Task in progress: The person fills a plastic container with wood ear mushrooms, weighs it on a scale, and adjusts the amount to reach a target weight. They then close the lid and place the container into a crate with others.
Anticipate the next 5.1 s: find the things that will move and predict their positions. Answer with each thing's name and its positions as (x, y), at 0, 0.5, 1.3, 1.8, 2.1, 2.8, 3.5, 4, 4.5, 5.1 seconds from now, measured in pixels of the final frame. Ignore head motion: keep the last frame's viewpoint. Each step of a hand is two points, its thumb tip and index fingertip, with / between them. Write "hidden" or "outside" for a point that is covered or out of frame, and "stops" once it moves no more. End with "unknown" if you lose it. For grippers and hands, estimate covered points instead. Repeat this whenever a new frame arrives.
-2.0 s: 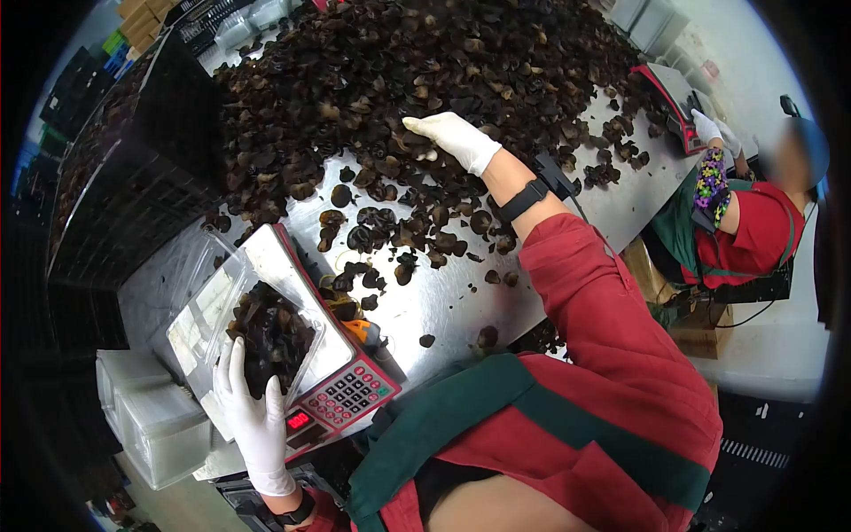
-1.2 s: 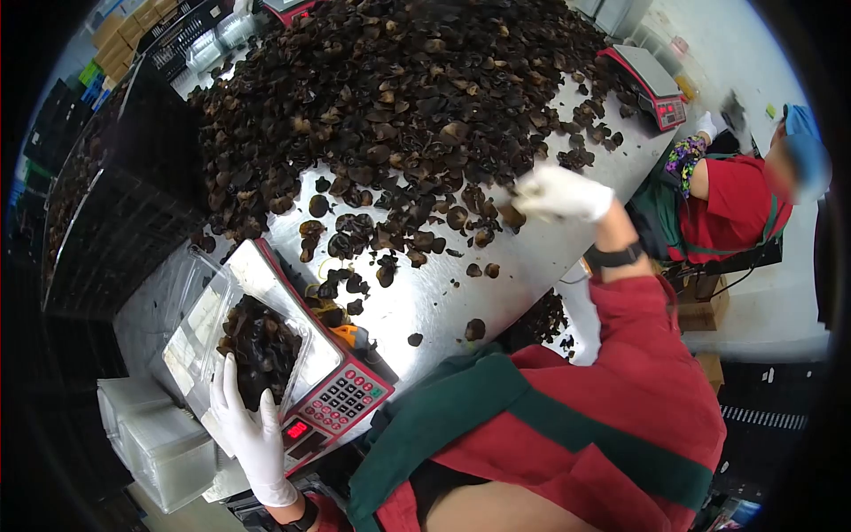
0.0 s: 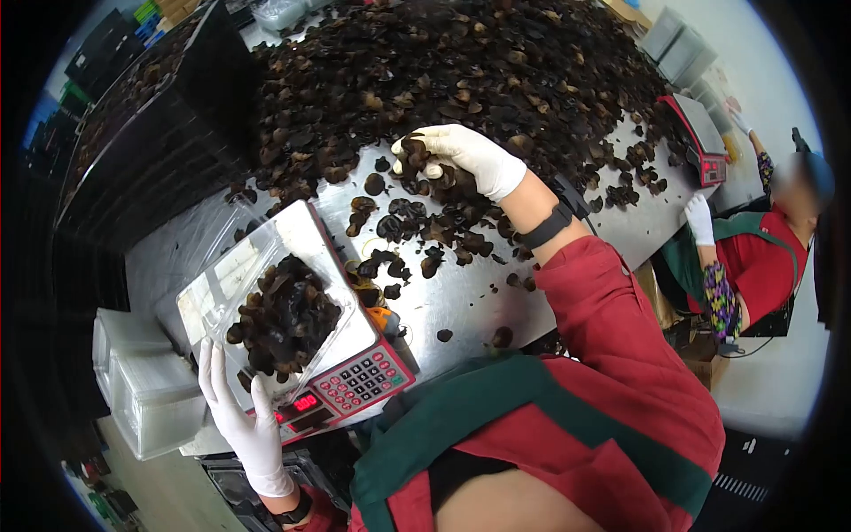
small handful of wood ear mushrooms: (415, 157) (253, 336) hidden hidden hidden hidden hidden hidden hidden hidden
brown wood ear mushroom: hidden hidden (289, 285) (401, 234) (599, 268) (498, 335) hidden hidden hidden hidden
left hand: (251, 381)/(215, 343) (255, 378)/(222, 343) (248, 371)/(218, 339) (224, 375)/(199, 343) (181, 388)/(160, 359) (292, 338)/(291, 338) (407, 369)/(421, 342) (407, 375)/(421, 352) (383, 387)/(395, 370) (207, 469)/(200, 454)
right hand: (411, 142)/(394, 150) (244, 325)/(229, 328) (269, 263)/(265, 286) (384, 213)/(371, 229) (591, 240)/(596, 262) (487, 322)/(476, 333) (611, 272)/(611, 265) (616, 310)/(618, 309) (549, 221)/(544, 217) (508, 181)/(505, 163)

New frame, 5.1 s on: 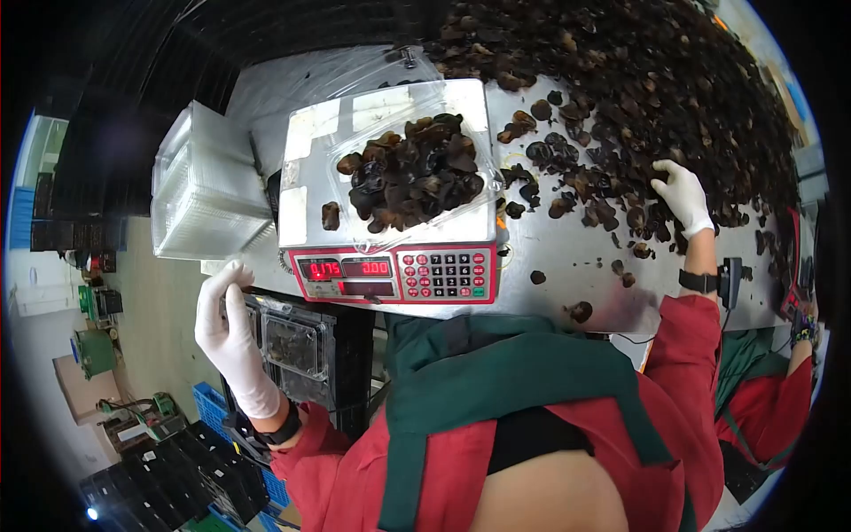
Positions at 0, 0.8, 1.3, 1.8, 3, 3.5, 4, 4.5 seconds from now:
clear plastic clamshell container: (414, 173) (414, 173) (414, 173) (414, 176) (412, 192) stops
small handful of wood ear mushrooms: (657, 184) (429, 122) hidden hidden hidden hidden hidden hidden
small dark wood ear mushroom: (331, 215) (331, 215) (336, 186) hidden hidden hidden hidden hidden
dark wood ear mushroom: hidden hidden hidden hidden (388, 153) (379, 161) (417, 140) (337, 165)
left hand: (233, 285)/(235, 265) (306, 159)/(296, 150) (328, 172)/(325, 162) (300, 125)/(289, 89) (378, 176)/(381, 170) (376, 175)/(378, 168) (399, 167)/(406, 158) (329, 166)/(327, 160)
right hand: (655, 181)/(658, 164) (418, 130)/(419, 108) (495, 138)/(487, 126) (487, 151)/(477, 133) (415, 152)/(415, 145) (407, 160)/(406, 155) (439, 159)/(430, 145) (528, 122)/(518, 104)

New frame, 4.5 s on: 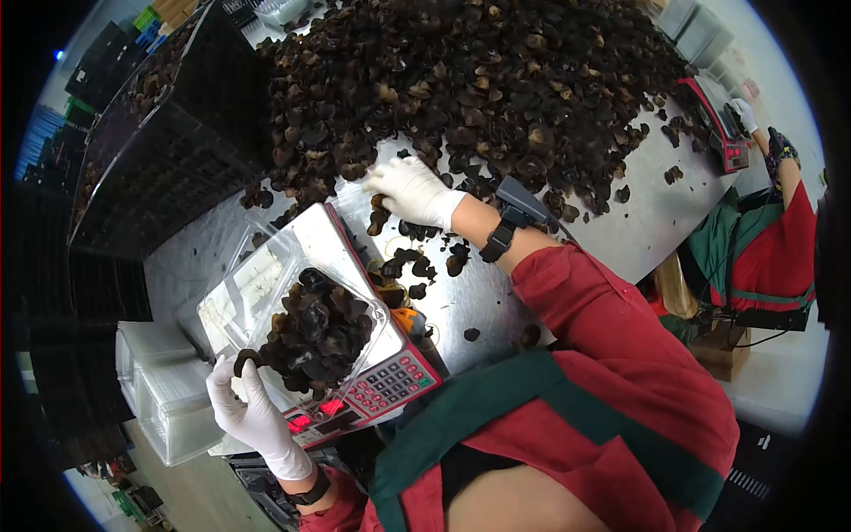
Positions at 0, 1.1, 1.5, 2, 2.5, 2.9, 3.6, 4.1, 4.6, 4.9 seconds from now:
clear plastic clamshell container: (319, 332) (319, 332) (324, 304) (332, 318) (333, 350) (339, 519) hidden hidden hidden hidden
clear plastic clamshell container: hidden hidden hidden hidden hidden hidden hidden (98, 404) (321, 335) (317, 326)
left hand: (242, 363)/(238, 361) (477, 408)/(477, 369) (222, 320)/(197, 308) (316, 417)/(283, 389) (333, 460)/(286, 438) outside/(358, 529) (172, 437)/(164, 435) (146, 429)/(139, 426) (343, 390)/(327, 365) (334, 401)/(313, 371)
right hand: (386, 200)/(369, 190) (546, 317)/(539, 334) (598, 295)/(588, 294) (375, 313)/(357, 279) (352, 385)/(328, 327) (346, 453)/(314, 422) (478, 353)/(450, 345) (506, 253)/(491, 240) (526, 181)/(515, 161) (532, 176)/(524, 166)

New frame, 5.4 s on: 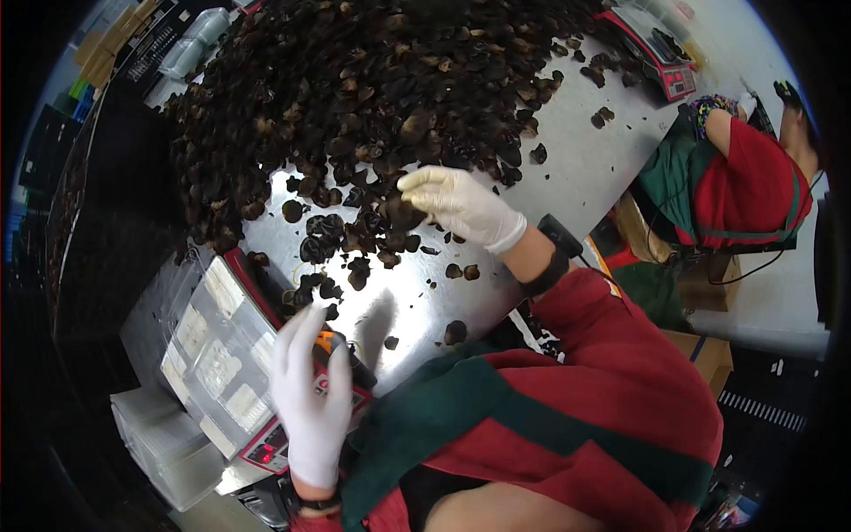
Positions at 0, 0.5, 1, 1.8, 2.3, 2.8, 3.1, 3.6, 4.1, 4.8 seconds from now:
dark wood ear mushroom: (403, 211) (504, 266) hidden hidden hidden hidden hidden hidden hidden hidden
brown wood ear mushroom: hidden hidden hidden hidden (513, 185) (567, 252) hidden hidden hidden hidden
large brown wood ear mushroom: (415, 126) (415, 126) (415, 126) (415, 126) (432, 123) hidden hidden hidden hidden hidden
left hand: (332, 353)/(317, 310) (488, 280)/(486, 269) (406, 251)/(395, 212) (407, 168)/(394, 148) (424, 143)/(415, 133) (467, 254)/(462, 242) (391, 249)/(366, 210) (411, 273)/(409, 253) (397, 270)/(371, 233) (419, 261)/(401, 221)
right hand: (410, 200)/(398, 189) (499, 278)/(485, 261) (482, 147)/(470, 127) (494, 154)/(485, 162) (519, 162)/(503, 175) (567, 243)/(558, 241) (529, 172)/(518, 132) (428, 230)/(406, 205) (383, 190)/(364, 161) (423, 251)/(407, 216)

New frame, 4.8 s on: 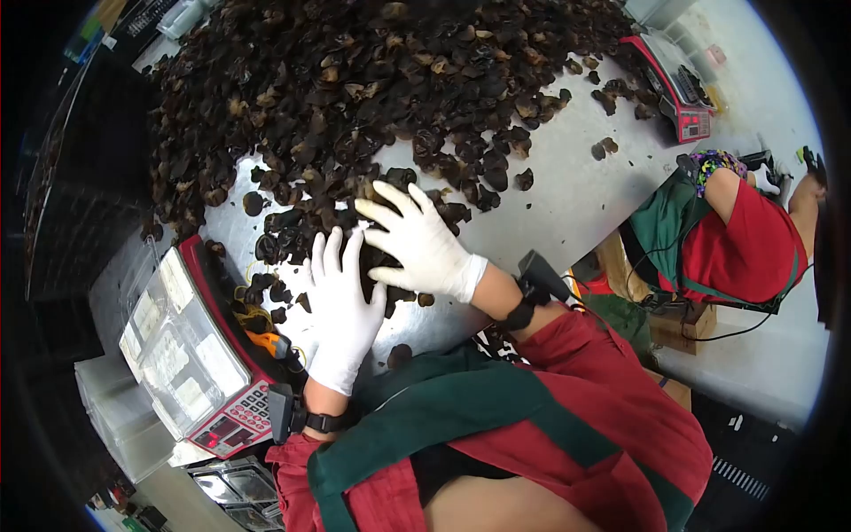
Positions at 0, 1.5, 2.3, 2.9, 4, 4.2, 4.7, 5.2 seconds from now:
left hand: (371, 281)/(356, 239) (374, 213)/(392, 170) (345, 298)/(345, 275) (328, 185)/(327, 149) (323, 250)/(314, 208) (334, 278)/(336, 240) (344, 316)/(351, 288) (287, 205)/(280, 184)
right hand: (376, 271)/(365, 231) (559, 268)/(566, 266) (378, 122)/(378, 103) (409, 251)/(390, 216) (336, 217)/(342, 202) (355, 215)/(355, 210) (337, 216)/(344, 197) (389, 198)/(382, 182)

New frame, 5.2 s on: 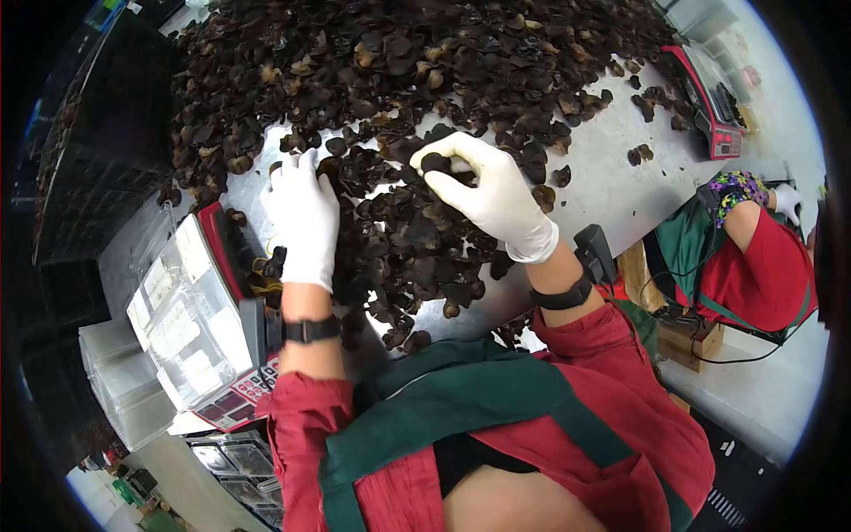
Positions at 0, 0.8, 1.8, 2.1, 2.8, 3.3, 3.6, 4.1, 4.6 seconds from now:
round black wood ear mushroom: (436, 165) (547, 286) hidden hidden hidden hidden hidden hidden hidden
large handful of wood ear mushrooms: hidden hidden hidden hidden hidden hidden hidden (394, 202) (217, 277)
left hand: (317, 178)/(312, 155) (459, 272)/(480, 233) (345, 308)/(332, 299) (360, 305)/(331, 257) (384, 331)/(336, 279) (374, 322)/(335, 254) (379, 321)/(310, 266) (189, 406)/(162, 391) (201, 399)/(179, 386)
right hand: (432, 181)/(426, 164) (528, 276)/(515, 283) (460, 252)/(470, 244) (390, 283)/(367, 223) (489, 245)/(480, 208) (407, 313)/(374, 261) (377, 320)/(344, 280) (378, 187)/(367, 187) (189, 245)/(179, 254)

